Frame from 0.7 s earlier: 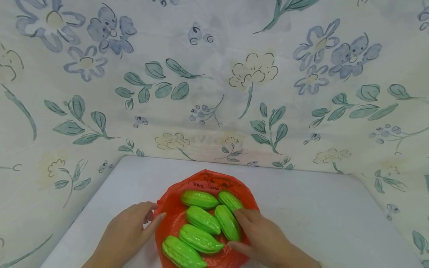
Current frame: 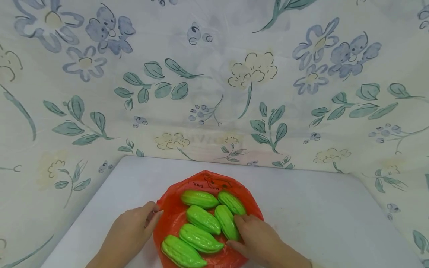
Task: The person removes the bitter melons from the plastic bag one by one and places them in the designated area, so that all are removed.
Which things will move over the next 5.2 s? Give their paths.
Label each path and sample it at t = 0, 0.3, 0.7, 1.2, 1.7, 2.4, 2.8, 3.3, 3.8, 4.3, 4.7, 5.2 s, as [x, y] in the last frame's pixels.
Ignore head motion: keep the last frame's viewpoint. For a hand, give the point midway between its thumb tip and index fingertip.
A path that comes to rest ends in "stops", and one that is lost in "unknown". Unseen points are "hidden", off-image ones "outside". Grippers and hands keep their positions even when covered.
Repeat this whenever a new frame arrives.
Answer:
green bitter melon: [227, 223] [227, 223] [228, 221] [230, 220] [233, 217] [248, 207] [265, 205] [279, 205] [284, 209] [287, 213] [288, 216] [288, 217]
right hand: [220, 232] [222, 235] [223, 232] [224, 230] [228, 223] [242, 213] [258, 212] [270, 214] [274, 215] [278, 218] [280, 221] [279, 224]

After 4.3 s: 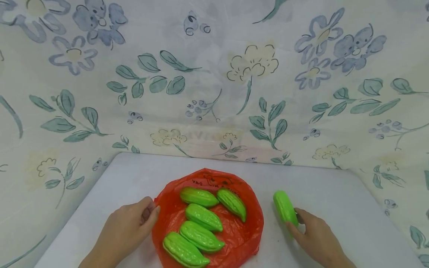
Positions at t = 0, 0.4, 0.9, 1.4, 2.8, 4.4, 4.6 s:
right hand: [277, 216] [279, 218] [278, 222] [277, 222] [242, 204] [220, 207] [220, 208]

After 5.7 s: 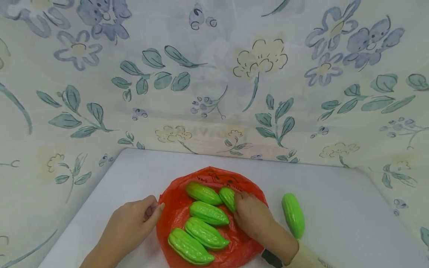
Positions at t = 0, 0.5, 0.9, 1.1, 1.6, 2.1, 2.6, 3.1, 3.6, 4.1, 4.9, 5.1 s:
green bitter melon: [229, 199] [228, 199] [230, 203] [234, 204] [249, 204] [282, 203] [309, 206] [313, 212] stops
right hand: [225, 205] [223, 206] [223, 209] [225, 209] [240, 210] [274, 208] [299, 209] [302, 214] [302, 218] [302, 216] stops

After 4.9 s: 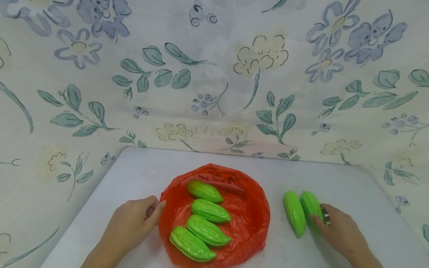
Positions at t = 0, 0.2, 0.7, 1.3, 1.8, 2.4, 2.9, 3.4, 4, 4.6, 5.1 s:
right hand: [303, 210] [303, 210] [302, 209] [302, 208] [301, 208] [303, 206] [288, 204] [239, 213] [210, 230] [207, 240] [210, 239]

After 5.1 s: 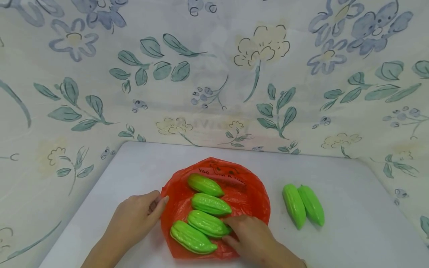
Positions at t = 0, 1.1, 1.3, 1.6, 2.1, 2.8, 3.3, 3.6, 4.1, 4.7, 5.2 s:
green bitter melon: [208, 224] [219, 214] [226, 209] [242, 202] [278, 190] [282, 204] stops
right hand: [210, 232] [223, 223] [230, 219] [243, 216] [276, 206] [277, 222] [275, 228] [276, 227] [278, 227] [272, 206] [219, 221]

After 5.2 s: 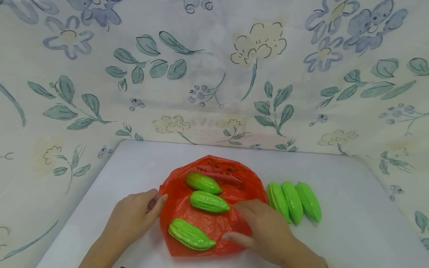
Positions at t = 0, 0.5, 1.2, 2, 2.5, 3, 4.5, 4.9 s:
green bitter melon: [190, 234] [190, 234] [192, 231] [194, 234] [196, 234] [200, 231] [268, 209] [294, 196]
right hand: [217, 219] [190, 231] [193, 237] [195, 238] [195, 238] [199, 233] [266, 217] [289, 205]

